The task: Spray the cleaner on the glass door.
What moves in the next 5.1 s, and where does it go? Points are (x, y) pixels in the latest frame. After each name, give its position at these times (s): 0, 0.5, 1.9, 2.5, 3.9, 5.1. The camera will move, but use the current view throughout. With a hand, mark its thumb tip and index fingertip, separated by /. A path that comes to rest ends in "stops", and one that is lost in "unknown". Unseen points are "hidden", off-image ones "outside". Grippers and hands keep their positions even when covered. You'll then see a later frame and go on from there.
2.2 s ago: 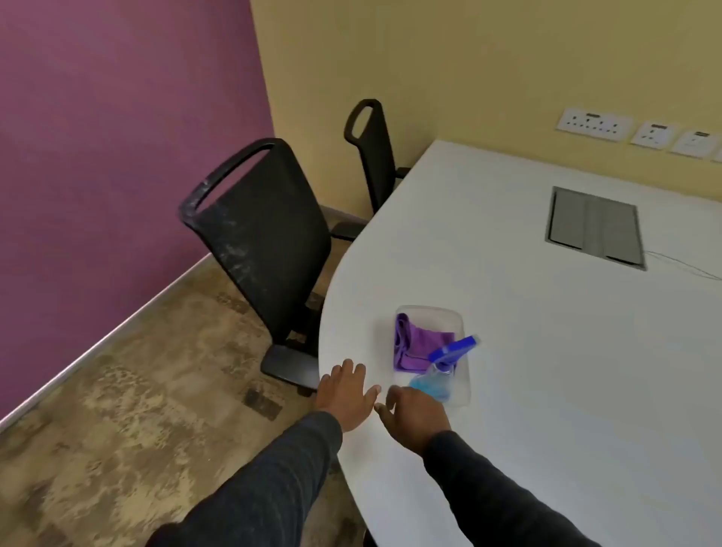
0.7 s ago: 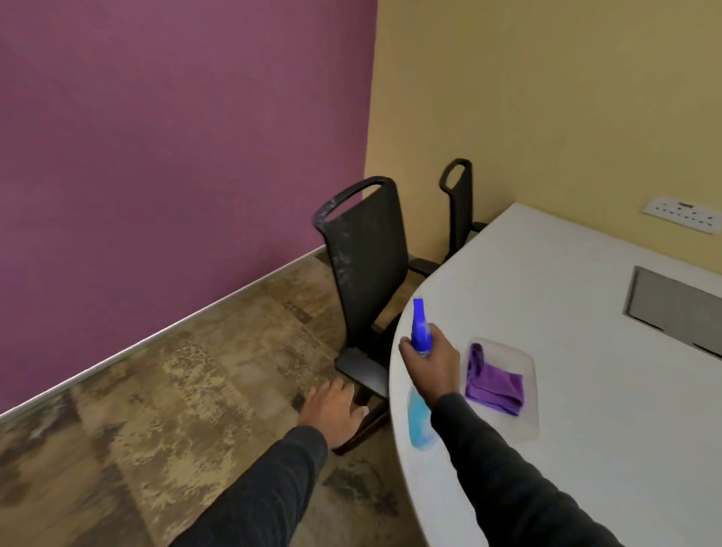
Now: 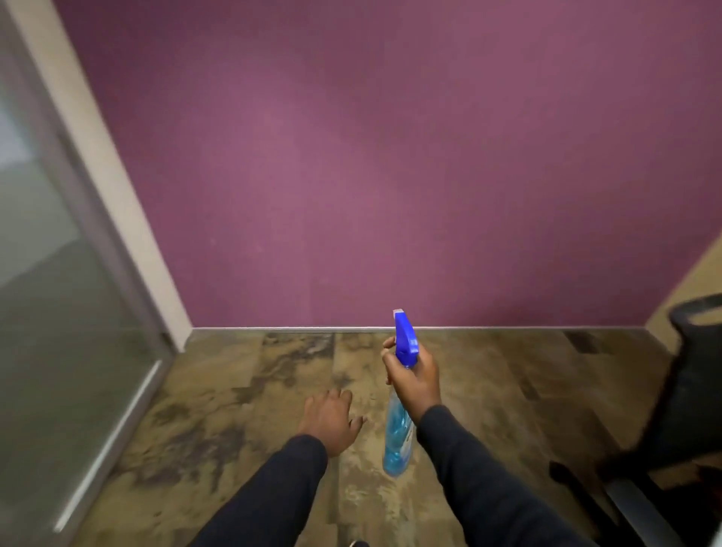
blue spray cleaner bottle: (400, 404) (246, 318) outside outside outside (138, 218)
left hand: (364, 415)/(348, 400) (224, 332)/(209, 331) outside outside outside (74, 189)/(50, 191)
right hand: (387, 358)/(384, 352) (220, 285)/(223, 287) outside outside outside (90, 178)/(106, 191)

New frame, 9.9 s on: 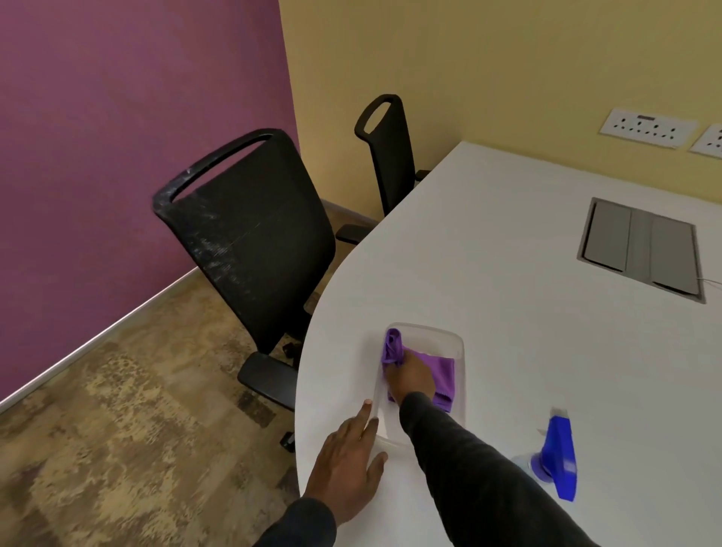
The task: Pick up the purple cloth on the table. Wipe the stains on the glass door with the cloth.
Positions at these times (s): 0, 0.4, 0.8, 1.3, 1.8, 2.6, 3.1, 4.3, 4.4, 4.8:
purple cloth: (423, 372) (397, 352) (311, 403) outside outside hidden hidden hidden hidden hidden
left hand: (388, 446)/(377, 407) (367, 401)/(356, 366) (293, 404)/(297, 363) outside outside unknown
right hand: (393, 357)/(394, 365) (400, 346)/(397, 345) (293, 349)/(292, 344) outside outside unknown

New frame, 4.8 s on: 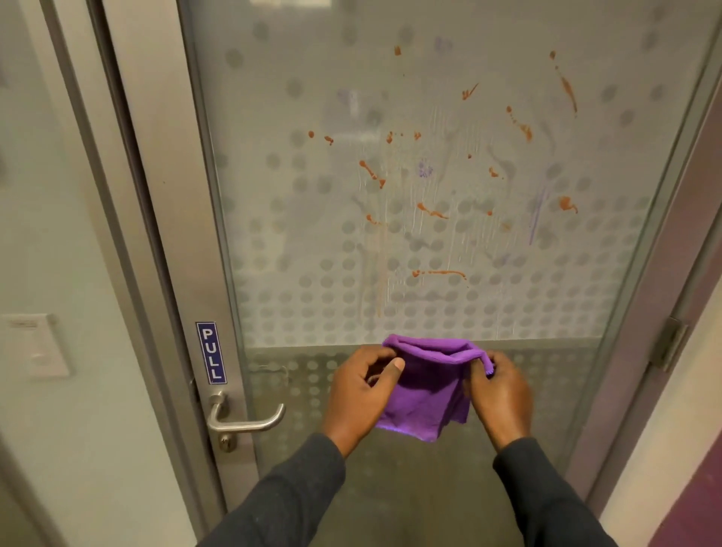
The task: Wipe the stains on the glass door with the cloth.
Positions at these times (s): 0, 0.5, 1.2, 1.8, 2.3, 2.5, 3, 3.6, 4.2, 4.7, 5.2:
purple cloth: (429, 383) (468, 314) (421, 295) (461, 319) (490, 338) (410, 340) (589, 321) (438, 306) (305, 257) (287, 125) (284, 275)
left hand: (396, 363)/(397, 355) (438, 315)/(436, 282) (273, 276)/(248, 225) (277, 275)/(251, 225) (279, 276)/(252, 225) (280, 276)/(253, 225) (278, 275)/(251, 225) (278, 277)/(250, 225) (259, 269)/(239, 218) (218, 199)/(181, 151) (245, 242)/(204, 161)
right hand: (478, 361)/(472, 367) (414, 341)/(467, 291) (379, 282)/(420, 259) unknown

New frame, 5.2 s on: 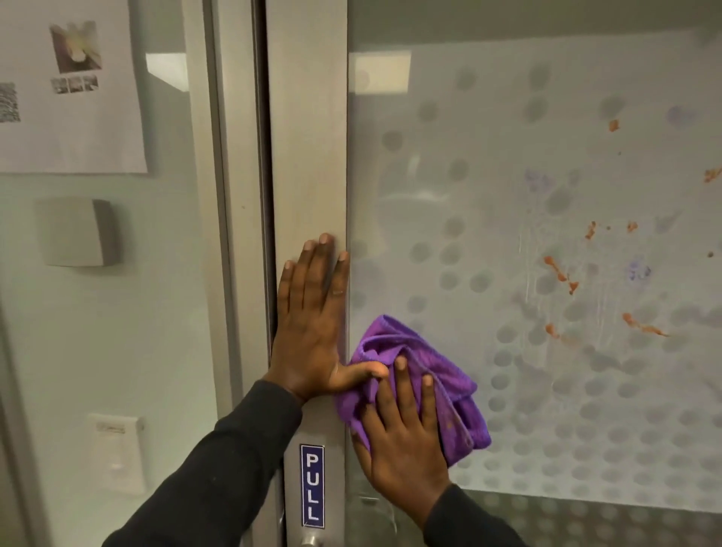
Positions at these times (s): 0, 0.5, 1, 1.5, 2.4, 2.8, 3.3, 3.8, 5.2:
purple cloth: (413, 389) (510, 306) (544, 387) (590, 209) (547, 257) (694, 129) (698, 119) (551, 276) (397, 419)
left hand: (392, 358)/(344, 252) (392, 317)/(348, 241) (477, 280)/(441, 211) (463, 280)/(435, 211) (461, 284)/(440, 211) (462, 284)/(437, 211) (460, 284)/(435, 213) (448, 280)/(427, 204) (335, 224)/(321, 164)
right hand: (356, 423)/(362, 372) (449, 320)/(453, 265) (496, 424)/(492, 369) (536, 225)/(551, 161) (492, 272)/(505, 208) (619, 136)/(665, 63) (624, 130)/(651, 58) (532, 299)/(502, 261) (389, 452)/(358, 418)

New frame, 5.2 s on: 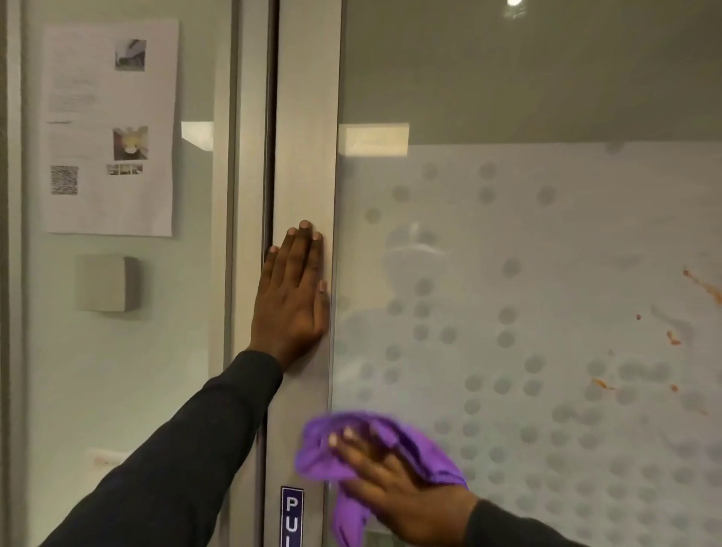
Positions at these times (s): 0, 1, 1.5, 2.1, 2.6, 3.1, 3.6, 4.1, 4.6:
purple cloth: (372, 462) (412, 496) (484, 351) (597, 315) (565, 480) (673, 281) (663, 388) (691, 452) outside
left hand: (323, 281)/(313, 232) (322, 282)/(311, 231) (323, 283)/(312, 232) (451, 318)/(449, 261) (537, 312)/(537, 257) (539, 315)/(539, 261) stops
right hand: (364, 496)/(336, 459) (401, 534)/(365, 509) (461, 355)/(445, 321) (564, 327)/(545, 287) (522, 507)/(519, 446) (613, 283)/(638, 229) (588, 386)/(624, 329) (608, 438)/(656, 388) outside

